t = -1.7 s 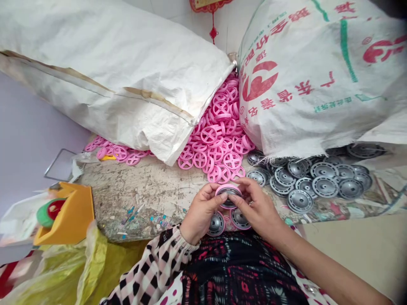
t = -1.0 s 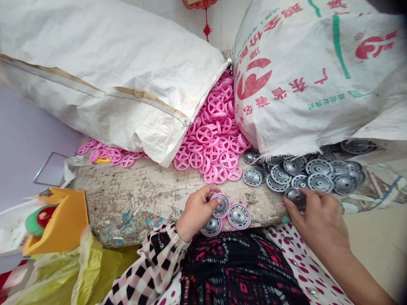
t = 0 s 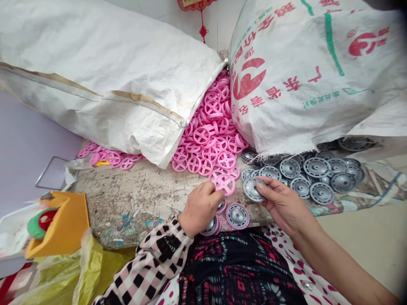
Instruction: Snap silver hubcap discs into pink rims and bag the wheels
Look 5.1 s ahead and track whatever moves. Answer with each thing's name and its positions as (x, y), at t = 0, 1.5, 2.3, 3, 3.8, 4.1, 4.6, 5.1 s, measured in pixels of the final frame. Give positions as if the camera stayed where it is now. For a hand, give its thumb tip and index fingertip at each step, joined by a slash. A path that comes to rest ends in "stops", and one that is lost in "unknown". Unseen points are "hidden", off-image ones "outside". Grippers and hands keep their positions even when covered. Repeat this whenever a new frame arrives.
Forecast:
silver hubcap disc: (255, 189) (226, 205) (187, 200) (186, 200) (184, 200) (184, 200) (184, 200) hidden
pink spoked rim: (224, 184) (226, 202) (187, 200) (186, 200) (184, 200) (184, 200) (184, 200) hidden
silver hubcap disc: hidden (258, 192) (254, 194) (257, 192) (234, 191) (236, 190) (228, 199) (209, 197)
pink spoked rim: hidden (217, 179) (217, 179) (219, 178) (227, 181) (225, 189) (229, 196) (210, 195)
left hand: (221, 197)/(221, 199) (235, 218)/(227, 200) (187, 200)/(185, 187) (212, 177)/(220, 171) (235, 187)/(232, 177) (230, 185)/(233, 179) (234, 195)/(231, 187) (220, 192)/(220, 187)
right hand: (255, 184)/(256, 180) (228, 202)/(226, 198) (253, 203)/(257, 192) (264, 200)/(260, 190) (246, 191)/(244, 186) (249, 187)/(249, 182) (239, 197)/(233, 187) (247, 195)/(241, 188)

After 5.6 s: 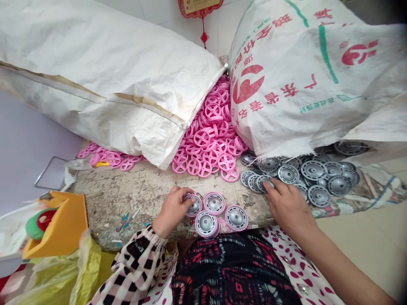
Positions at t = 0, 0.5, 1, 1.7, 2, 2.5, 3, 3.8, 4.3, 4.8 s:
silver hubcap disc: (266, 184) (255, 187) (239, 190) (228, 197) (227, 201) (190, 206) (194, 205) (194, 205) (194, 205) hidden
pink spoked rim: (194, 167) (193, 167) (225, 189) (228, 194) (227, 199) (190, 206) (194, 205) (194, 205) (194, 205) hidden
silver hubcap disc: hidden hidden hidden (254, 186) (254, 186) (253, 188) (249, 179) (234, 181) (222, 197) (212, 205)
pink spoked rim: hidden hidden hidden (204, 170) (204, 170) (204, 170) (204, 170) (216, 180) (222, 193) (212, 205)
left hand: (194, 199)/(194, 195) (196, 174)/(196, 174) (227, 203)/(230, 199) (229, 195)/(223, 189) (229, 197)/(223, 194) (192, 202)/(188, 196) (197, 183)/(196, 177) (217, 186)/(214, 178) (225, 195)/(226, 191) (216, 205)/(216, 198)
right hand: (271, 194)/(264, 183) (269, 193)/(262, 183) (243, 184)/(244, 189) (232, 195)/(229, 185) (231, 198)/(226, 192) (252, 196)/(251, 184) (257, 192)/(253, 184) (241, 182)/(239, 176) (228, 195)/(226, 185) (242, 186)/(240, 182)

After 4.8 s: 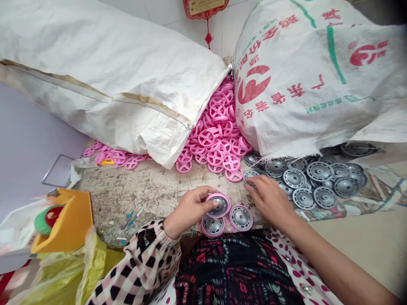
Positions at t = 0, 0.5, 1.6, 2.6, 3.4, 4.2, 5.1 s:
pink spoked rim: (234, 174) (232, 172) (219, 186) (233, 199) (265, 204) stops
silver hubcap disc: hidden hidden (251, 177) (233, 202) (265, 204) stops
silver hubcap disc: hidden hidden hidden (256, 179) (254, 178) (232, 184) (240, 208)
pink spoked rim: hidden hidden (204, 173) (204, 173) (205, 171) (232, 179) (240, 206)
left hand: (221, 204)/(221, 197) (211, 207)/(213, 198) (215, 185)/(214, 183) (239, 200)/(232, 197) (206, 175)/(200, 162) (232, 186)/(226, 177) (240, 207)/(244, 196)
right hand: (246, 186)/(244, 182) (230, 172)/(230, 169) (254, 180)/(250, 174) (236, 198)/(233, 194) (256, 182)/(252, 173) (237, 181)/(239, 180) (293, 197)/(293, 189)

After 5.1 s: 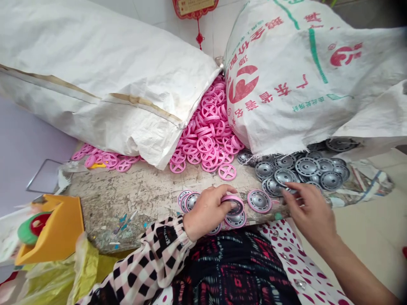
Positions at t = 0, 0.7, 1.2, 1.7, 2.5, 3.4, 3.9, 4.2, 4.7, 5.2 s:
pink spoked rim: (259, 201) (259, 201) (259, 201) (259, 201) (258, 200) (229, 193) (230, 192) hidden hidden hidden
silver hubcap disc: (259, 201) (259, 201) (259, 201) (259, 201) (258, 200) (229, 193) (230, 192) hidden hidden hidden
silver hubcap disc: (312, 189) (312, 192) (329, 187) (253, 195) (222, 189) (209, 209) (210, 209) hidden hidden hidden
pink spoked rim: (227, 172) (227, 172) (229, 170) (246, 193) (217, 187) (208, 208) (209, 208) hidden hidden hidden
handful of pink and silver wheels: hidden hidden hidden hidden hidden hidden hidden (203, 209) (202, 226) (193, 228)
small stack of pink and silver wheels: hidden hidden hidden hidden hidden hidden hidden (234, 190) (236, 215) (228, 221)
left hand: (233, 205)/(237, 194) (227, 189)/(228, 184) (226, 176)/(228, 179) (245, 192)/(240, 187) (220, 185)/(217, 176) (202, 205)/(212, 191) (213, 219)/(214, 199) (211, 219)/(210, 197) (208, 235)/(209, 213) (199, 233)/(197, 215)
right hand: (283, 192)/(283, 185) (300, 192)/(314, 186) (337, 185)/(325, 185) (253, 193)/(254, 193) (259, 200)/(256, 187) (222, 201)/(221, 184) (228, 199)/(221, 182) (231, 196)/(224, 179) (234, 223)/(227, 205) (225, 231)/(222, 210)

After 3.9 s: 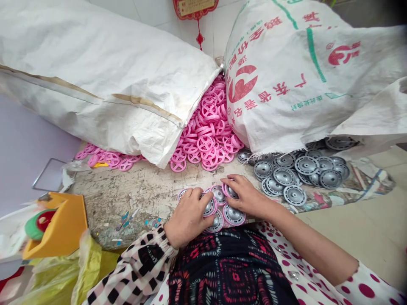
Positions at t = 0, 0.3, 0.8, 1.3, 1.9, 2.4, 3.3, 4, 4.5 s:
handful of pink and silver wheels: hidden (203, 206) (201, 223) (192, 225) (194, 229) (194, 230) (178, 226) (166, 212) (169, 201)
small stack of pink and silver wheels: hidden (233, 188) (235, 213) (227, 218) (221, 222) (221, 225) (212, 220) (198, 196) (184, 201)
left hand: (212, 216)/(213, 197) (211, 216)/(209, 195) (207, 232)/(208, 211) (198, 230)/(196, 212) (198, 231)/(198, 214) (194, 230)/(196, 213) (196, 240)/(182, 211) (162, 215)/(166, 196) (168, 202)/(172, 189)
right hand: (228, 197)/(220, 180) (230, 194)/(223, 177) (233, 220)/(226, 203) (224, 228)/(222, 207) (217, 232)/(213, 207) (217, 236)/(215, 213) (203, 238)/(197, 212) (192, 190)/(192, 179) (174, 195)/(178, 183)

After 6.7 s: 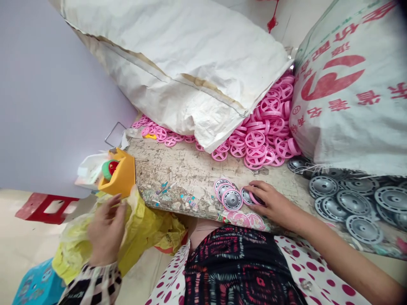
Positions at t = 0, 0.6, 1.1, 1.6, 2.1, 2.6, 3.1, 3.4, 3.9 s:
bunch of pink and silver wheels: (239, 197) (236, 194) (237, 194) (244, 194) (199, 187) hidden hidden hidden hidden
left hand: (131, 203)/(124, 195) (232, 200)/(224, 181) (232, 184)/(233, 178) (251, 197)/(243, 181) (198, 187)/(193, 174) unknown
right hand: (249, 203)/(241, 189) (240, 205)/(236, 186) (237, 202)/(237, 181) (239, 204)/(257, 166) (242, 207)/(241, 178) (234, 208)/(228, 196) (306, 218)/(293, 208) outside outside

